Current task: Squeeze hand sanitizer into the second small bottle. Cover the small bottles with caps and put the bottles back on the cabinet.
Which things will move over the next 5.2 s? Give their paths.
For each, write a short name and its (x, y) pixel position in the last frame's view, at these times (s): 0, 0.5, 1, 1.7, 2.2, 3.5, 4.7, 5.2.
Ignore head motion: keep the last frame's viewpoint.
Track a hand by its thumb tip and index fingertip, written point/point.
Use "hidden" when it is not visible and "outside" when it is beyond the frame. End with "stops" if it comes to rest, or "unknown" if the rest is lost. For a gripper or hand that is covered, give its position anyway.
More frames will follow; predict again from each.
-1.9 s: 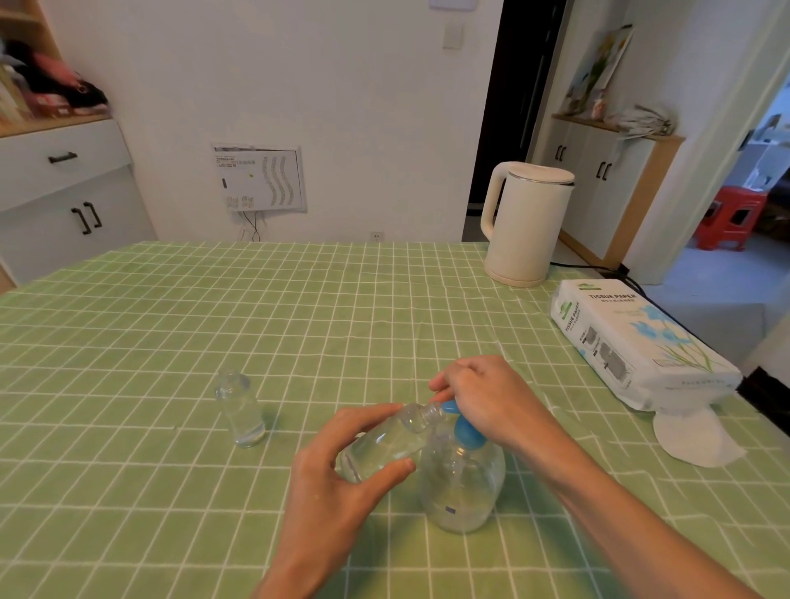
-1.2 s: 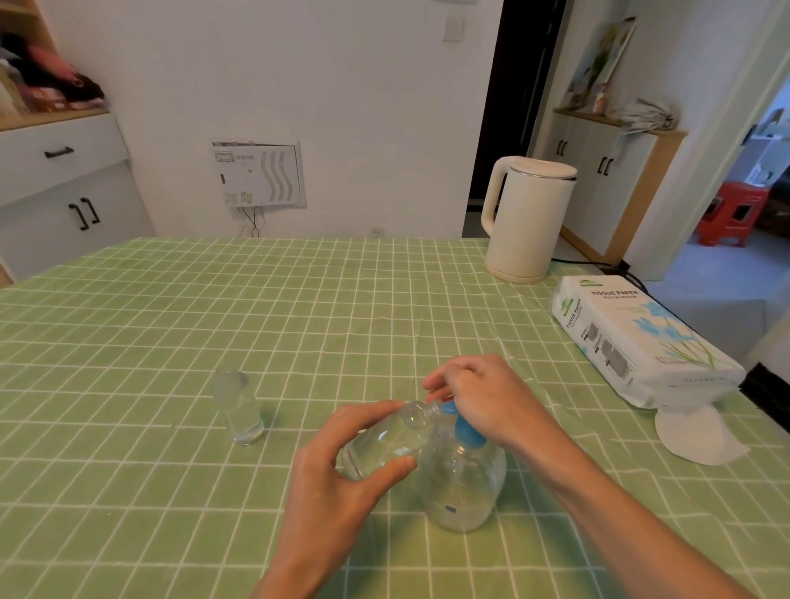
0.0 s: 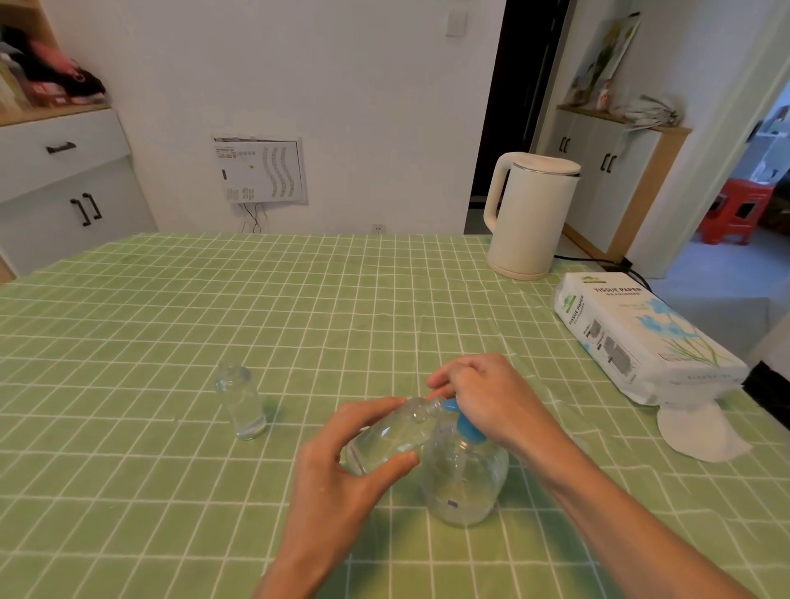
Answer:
small clear plastic bottle: (391, 436) (392, 435) (393, 436) (399, 436) (381, 432) (367, 461) (380, 485) (379, 484)
small translucent bottle cap: hidden hidden hidden hidden hidden (559, 433) (416, 455) (417, 455)
left hand: (417, 460)/(405, 403) (415, 460)/(404, 402) (416, 460)/(405, 403) (422, 463)/(409, 405) (400, 460)/(385, 403) (379, 499)/(372, 439) (399, 509)/(391, 451) (400, 508)/(393, 451)
right hand: (450, 371)/(423, 388) (449, 368)/(424, 387) (449, 367)/(426, 388) (453, 349)/(426, 372) (513, 400)/(475, 368) (548, 449)/(540, 408) (414, 459)/(405, 431) (413, 467)/(404, 443)

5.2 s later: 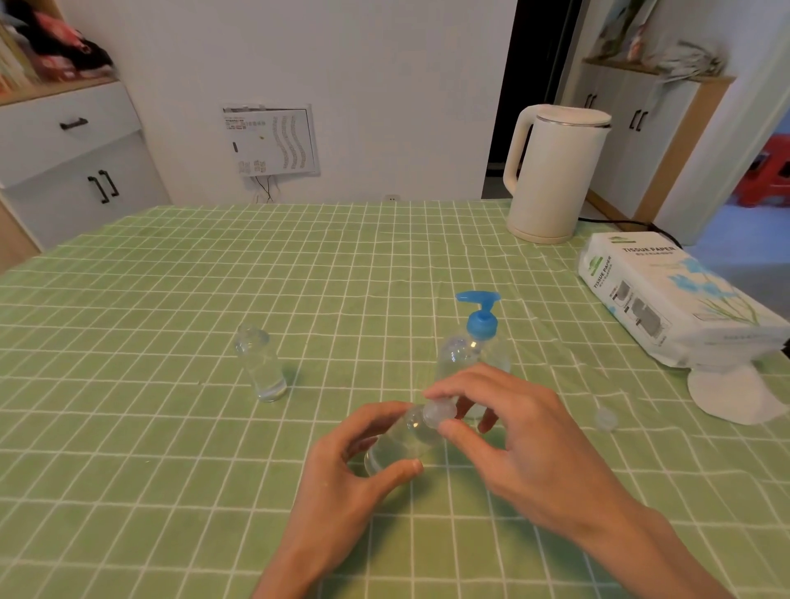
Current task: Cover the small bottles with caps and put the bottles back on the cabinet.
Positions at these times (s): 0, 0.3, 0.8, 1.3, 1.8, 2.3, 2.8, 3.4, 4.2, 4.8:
small clear plastic bottle: (400, 442) (402, 443) (407, 444) (407, 443) (408, 440) (392, 381) (379, 370) stops
small clear plastic bottle: (260, 363) (260, 363) (260, 363) (260, 363) (260, 363) (260, 363) (260, 363) (258, 361) (400, 445) (411, 460)
small translucent bottle cap: (438, 413) (444, 416) (450, 414) (448, 413) (447, 410) (398, 353) (377, 334) stops
small translucent bottle cap: (606, 419) (606, 419) (606, 419) (606, 419) (606, 419) (606, 419) (605, 421) (603, 423) (491, 408) (461, 427)
left hand: (421, 464)/(413, 410) (421, 466)/(415, 411) (426, 469)/(422, 412) (426, 467)/(419, 410) (428, 466)/(423, 410) (398, 409)/(385, 365) (364, 410)/(342, 361) (284, 378)/(248, 338) (422, 475)/(407, 410) (435, 486)/(431, 425)
right hand: (435, 423)/(425, 400) (434, 425)/(438, 407) (436, 420)/(439, 404) (434, 423)/(437, 398) (437, 424)/(426, 395) (474, 398)/(459, 359) (549, 410)/(537, 383) (598, 429)/(582, 416) (494, 417)/(485, 396) (461, 435)/(442, 412)

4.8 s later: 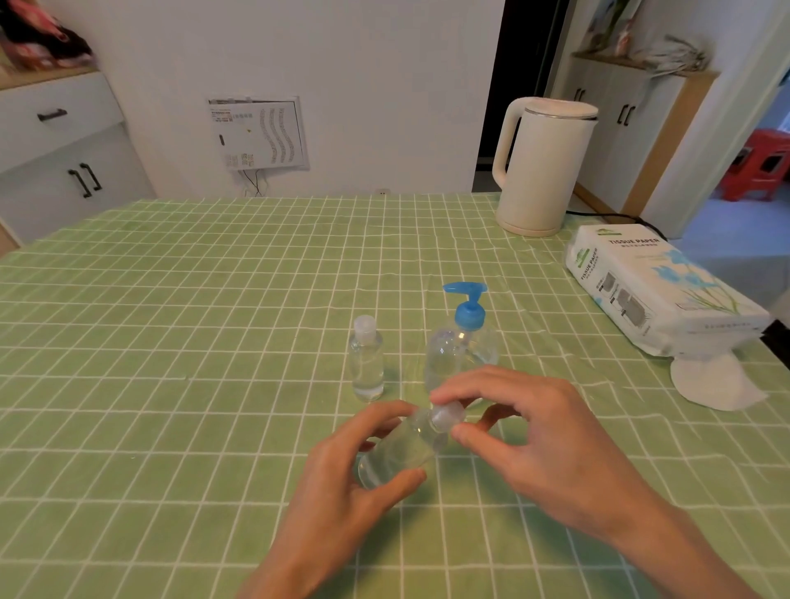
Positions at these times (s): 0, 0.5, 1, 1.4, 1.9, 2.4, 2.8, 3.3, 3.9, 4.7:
small clear plastic bottle: (367, 363) (367, 363) (367, 363) (367, 363) (367, 363) (367, 363) (367, 363) (369, 357) (284, 451) hidden
small clear plastic bottle: (399, 450) (399, 449) (401, 450) (399, 450) (397, 448) (383, 439) (328, 375) (336, 366) (236, 477) hidden
sanitizer bottle with blue pump: (462, 352) (462, 352) (462, 352) (462, 352) (462, 352) (462, 352) (462, 352) (460, 349) (398, 415) outside
small translucent bottle cap: (364, 327) (364, 327) (364, 327) (364, 327) (364, 327) (364, 327) (364, 327) (367, 327) (262, 395) hidden
small translucent bottle cap: (447, 415) (446, 414) (448, 417) (446, 417) (444, 420) (425, 411) (323, 346) (331, 338) (210, 428) hidden
left hand: (423, 475)/(419, 415) (427, 477)/(424, 414) (426, 481)/(422, 417) (426, 477)/(424, 416) (420, 475)/(422, 414) (413, 465)/(403, 408) (351, 404)/(328, 356) (375, 388)/(368, 353) (302, 461)/(280, 413) outside
right hand: (448, 424)/(429, 402) (438, 422)/(432, 399) (433, 428)/(431, 396) (437, 430)/(432, 389) (426, 424)/(451, 430) (414, 419)/(438, 427) (473, 390)/(502, 336) (437, 399)/(464, 334) (404, 452)/(404, 368) outside

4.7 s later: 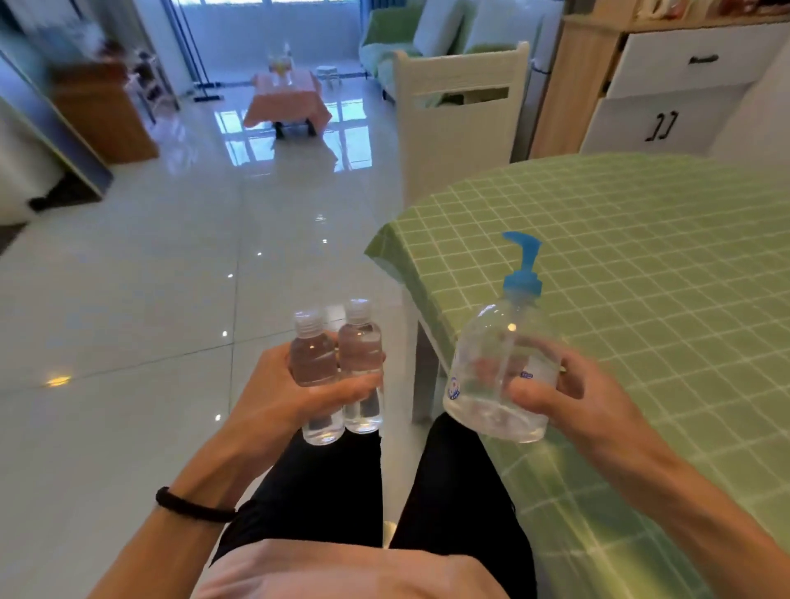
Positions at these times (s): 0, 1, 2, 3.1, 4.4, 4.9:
small clear plastic bottle: (360, 374) (195, 235) outside outside outside outside
small clear plastic bottle: (316, 385) (174, 303) (183, 49) outside outside outside
sanitizer bottle with blue pump: (504, 359) (299, 174) outside outside outside outside
small translucent bottle cap: (358, 310) (186, 185) outside outside outside outside
small translucent bottle cap: (309, 322) (170, 265) (190, 41) outside outside outside
left hand: (371, 386)/(365, 347) (223, 286)/(227, 290) (217, 47)/(225, 52) outside outside outside
right hand: (512, 399)/(496, 335) (317, 215)/(330, 234) outside/(306, 56) outside/(342, 12) outside outside

